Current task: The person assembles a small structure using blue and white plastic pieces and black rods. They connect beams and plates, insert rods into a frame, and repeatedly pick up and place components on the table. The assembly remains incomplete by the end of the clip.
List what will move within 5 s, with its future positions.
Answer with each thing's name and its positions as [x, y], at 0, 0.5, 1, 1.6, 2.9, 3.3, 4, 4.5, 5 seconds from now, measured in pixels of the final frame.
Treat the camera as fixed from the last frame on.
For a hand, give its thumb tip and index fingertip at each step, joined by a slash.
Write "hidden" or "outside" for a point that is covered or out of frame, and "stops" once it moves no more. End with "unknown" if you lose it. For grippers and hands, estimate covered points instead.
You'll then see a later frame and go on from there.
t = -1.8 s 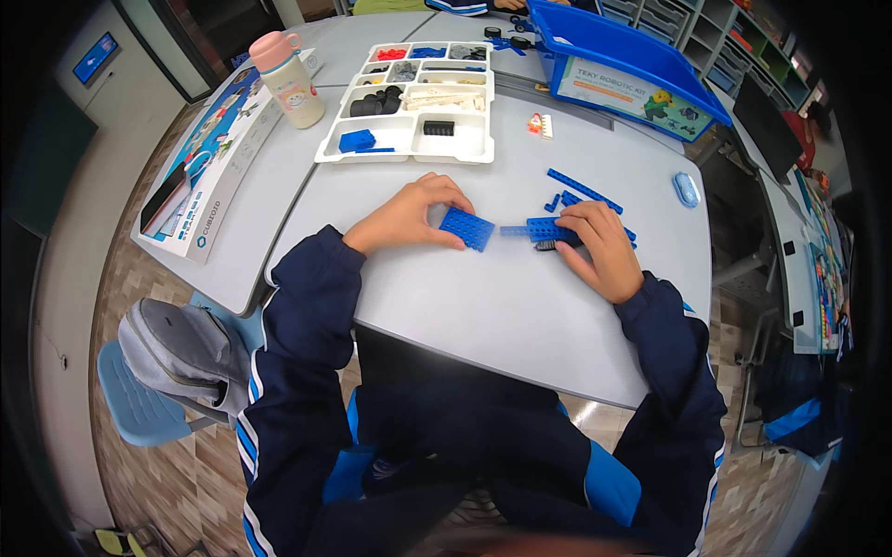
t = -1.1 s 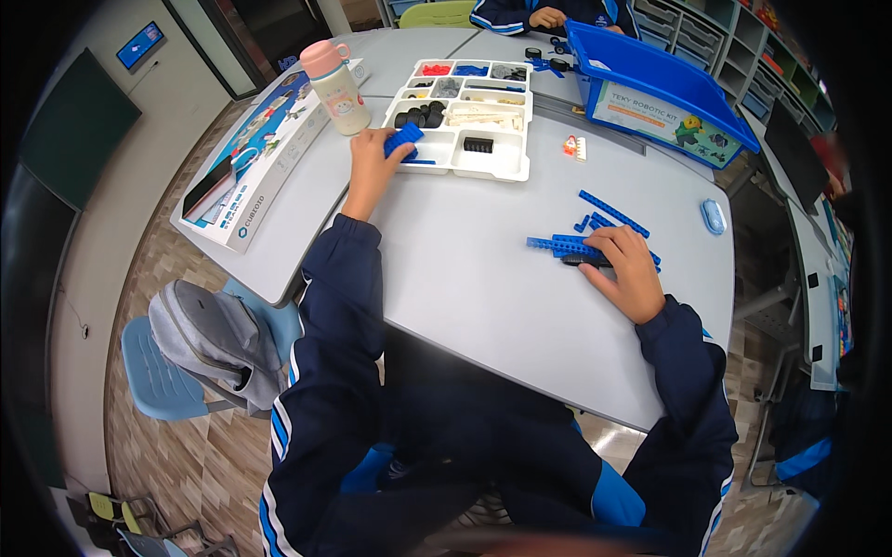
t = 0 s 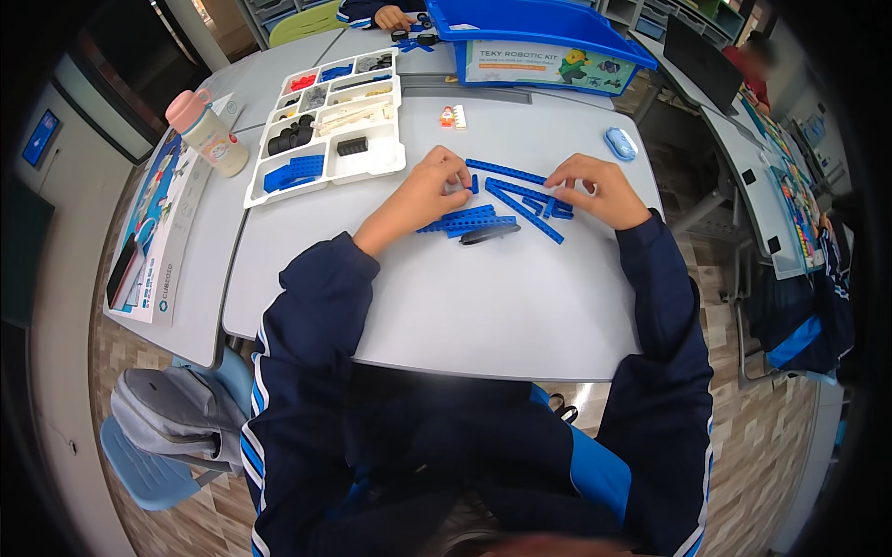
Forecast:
small blue connector pieces: [472, 184] [477, 169] [472, 194] [468, 194] [477, 200] [470, 197] [473, 201] [440, 167] [334, 72]
left hand: [466, 190]/[464, 186] [467, 157]/[477, 167] [473, 169]/[486, 178] [474, 170]/[480, 174] [482, 176]/[489, 179] [473, 173]/[481, 175] [474, 168]/[492, 178] [443, 140]/[458, 146] [338, 61]/[312, 39]
right hand: [558, 188]/[554, 184] [539, 186]/[542, 180] [553, 224]/[554, 202] [537, 224]/[535, 201] [569, 202]/[562, 193] [566, 195]/[562, 183] [553, 193]/[550, 181] [539, 185]/[536, 171] [552, 172]/[548, 169]

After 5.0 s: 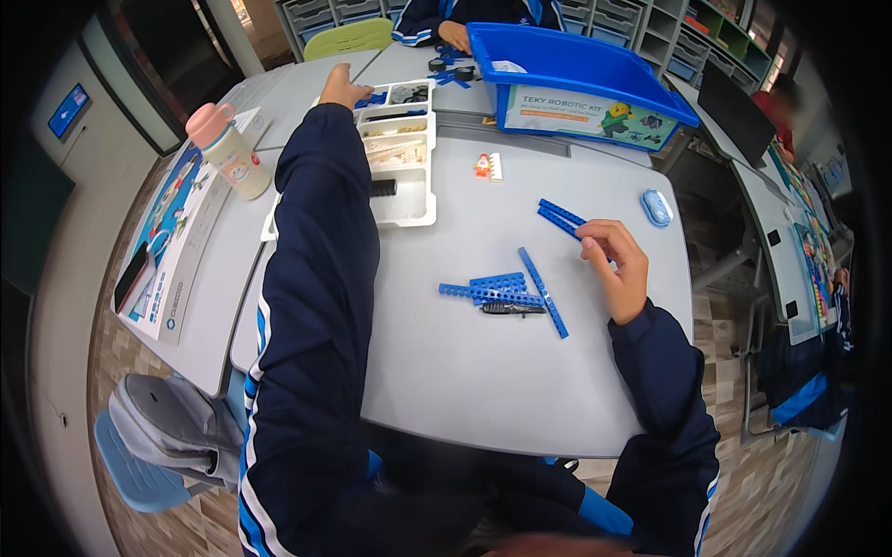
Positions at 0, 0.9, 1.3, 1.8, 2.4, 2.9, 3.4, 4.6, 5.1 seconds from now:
long blue perforated beam: [569, 214] [569, 214] [569, 217] [570, 242] [537, 270] [535, 261] [526, 256] [518, 265] [517, 269]
long blue perforated beam: [563, 224] [563, 224] [568, 240] [558, 266] [518, 304] [527, 295] [511, 286] [502, 292] [498, 301]
long blue perforated beam: [544, 292] [543, 273] [585, 220] [577, 247] [545, 277] [552, 270] [554, 274] [565, 281] [562, 290]
black pry tool: [511, 308] [519, 322] [511, 313] [515, 331] stops
thin blue perforated beam: [485, 294] [506, 308] [501, 298] [489, 304] [482, 310] stops
left hand: [372, 88]/[346, 61] [511, 319]/[517, 285] [510, 296]/[508, 283] [495, 310]/[493, 291] [502, 279]/[514, 254] [489, 267]/[500, 241] [493, 253]/[498, 237] [499, 259]/[507, 232] [496, 258]/[506, 242]
right hand: [587, 241]/[583, 236] [554, 287]/[562, 279] [586, 239]/[590, 216] [578, 261]/[585, 240] [559, 290]/[564, 264] [564, 291]/[575, 263] [554, 288]/[570, 266] [546, 298]/[559, 289] [541, 305]/[550, 298]

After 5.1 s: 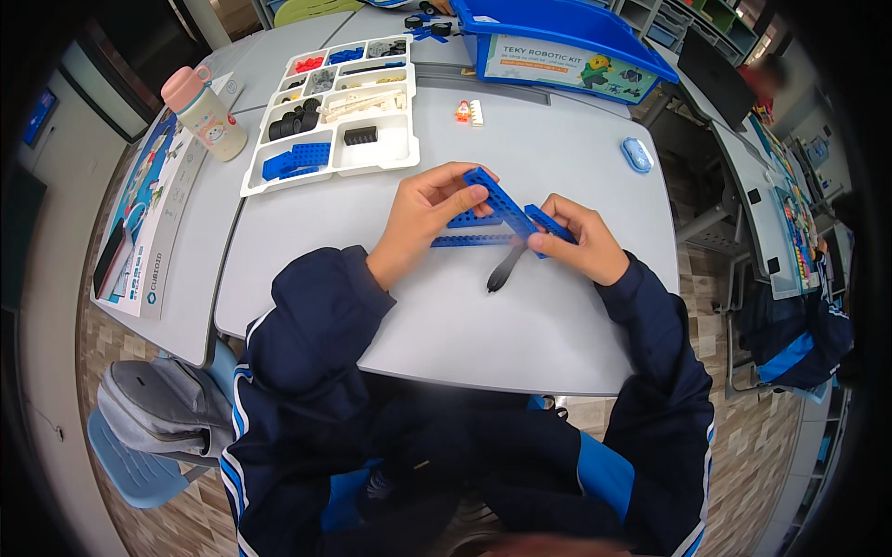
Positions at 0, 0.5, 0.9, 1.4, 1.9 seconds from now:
long blue perforated beam: [505, 203] [513, 195] [521, 192] stops
long blue perforated beam: [502, 207] [512, 199] [520, 200] stops
long blue perforated beam: [551, 224] [585, 205] [603, 207] [608, 221] [612, 206]
right hand: [530, 239]/[538, 233] [542, 222]/[561, 213] [556, 222]/[568, 202] stops

